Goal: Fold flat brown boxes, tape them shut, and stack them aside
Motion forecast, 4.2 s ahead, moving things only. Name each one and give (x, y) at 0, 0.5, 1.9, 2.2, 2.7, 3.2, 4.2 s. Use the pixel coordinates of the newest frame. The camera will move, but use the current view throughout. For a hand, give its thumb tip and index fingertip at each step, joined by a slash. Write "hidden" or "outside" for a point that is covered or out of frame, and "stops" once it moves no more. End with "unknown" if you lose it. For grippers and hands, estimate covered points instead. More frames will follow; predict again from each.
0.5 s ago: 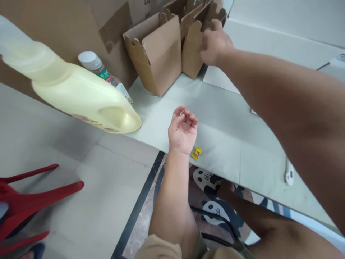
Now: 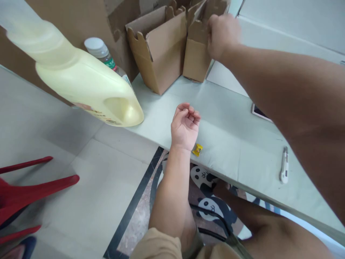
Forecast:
brown cardboard box: (201, 45) (238, 98) (259, 146) (259, 147) (262, 115) (273, 120) (261, 145)
left hand: (188, 109)/(185, 107) (187, 107)/(186, 107) (288, 134)/(259, 120) (278, 135)/(267, 125) (245, 116)/(238, 109) (258, 133)/(248, 135) (301, 174)/(294, 157)
right hand: (213, 34)/(216, 38) (299, 114)/(299, 117) outside/(336, 176) outside/(327, 176) (333, 181)/(305, 153) (317, 183)/(308, 154) outside/(316, 173)

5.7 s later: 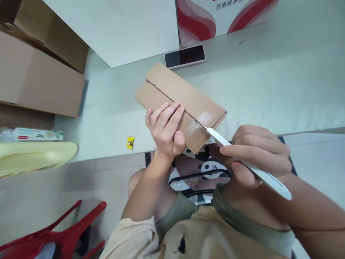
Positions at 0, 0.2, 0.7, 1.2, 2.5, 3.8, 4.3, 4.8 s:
brown cardboard box: (181, 104) (181, 105) (181, 105) (179, 106) (166, 98) (171, 118) (172, 123) (186, 141)
white utility knife: (245, 162) (245, 161) (244, 161) (263, 115) (221, 106) stops
left hand: (180, 134)/(185, 107) (180, 133)/(187, 107) (179, 132)/(187, 106) (175, 135)/(183, 107) (143, 125)/(147, 113) unknown
right hand: (229, 164)/(219, 158) (228, 157)/(218, 155) (228, 159)/(218, 153) (238, 123)/(240, 103) (193, 127)/(201, 98) (228, 117)/(221, 112) (234, 93)/(232, 91) (215, 102)/(217, 106)

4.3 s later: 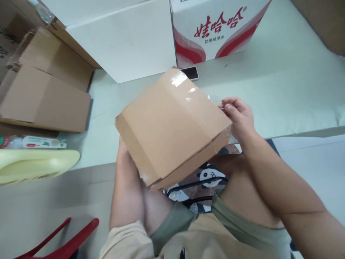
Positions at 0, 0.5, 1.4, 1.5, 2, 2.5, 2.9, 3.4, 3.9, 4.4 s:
brown cardboard box: (172, 128) (184, 145) (296, 61) (323, 41) (261, 26) stops
brown cardboard box: (44, 99) (44, 99) (44, 99) (44, 99) (44, 99) (44, 99) (44, 99) outside (43, 126) (125, 142)
right hand: (222, 104)/(221, 103) (207, 112)/(209, 115) unknown

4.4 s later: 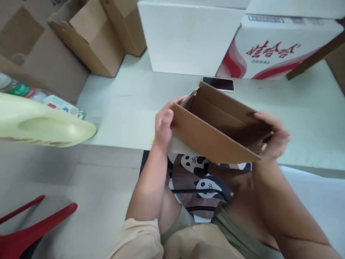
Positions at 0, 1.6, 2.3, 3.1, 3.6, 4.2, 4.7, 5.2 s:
brown cardboard box: (221, 126) (193, 125) (210, 99) (194, 116) (191, 116) (195, 114) stops
white utility knife: (243, 126) (243, 126) (243, 126) (243, 126) (245, 123) (288, 144) (277, 148) (265, 147)
left hand: (166, 109)/(184, 100) (178, 110)/(181, 105) unknown
right hand: (281, 130)/(254, 116) (265, 124)/(258, 116) (256, 125)/(251, 104) (249, 125)/(229, 110) (244, 130)/(242, 116) (283, 150)/(280, 142) (268, 148)/(260, 148) (257, 148)/(248, 147)

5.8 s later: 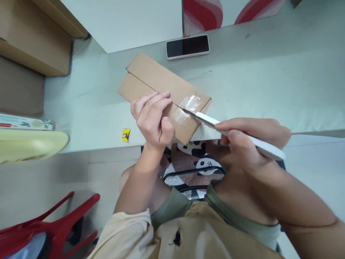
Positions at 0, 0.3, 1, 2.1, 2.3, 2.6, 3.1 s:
brown cardboard box: (164, 95) (166, 95) (164, 97) (156, 101) (149, 100) (152, 91) (170, 86)
white utility knife: (234, 134) (232, 133) (273, 136) (233, 94) stops
left hand: (169, 118)/(175, 103) (170, 119)/(174, 104) (167, 122)/(166, 110) (149, 126)/(153, 114) (143, 125)/(140, 115) (103, 115)/(126, 107) (145, 114)/(138, 104)
right hand: (224, 130)/(211, 132) (221, 129)/(208, 133) (273, 129)/(245, 132) (204, 107)/(207, 98) (197, 112)/(195, 110) (187, 124)/(189, 106) (194, 115)/(205, 89)

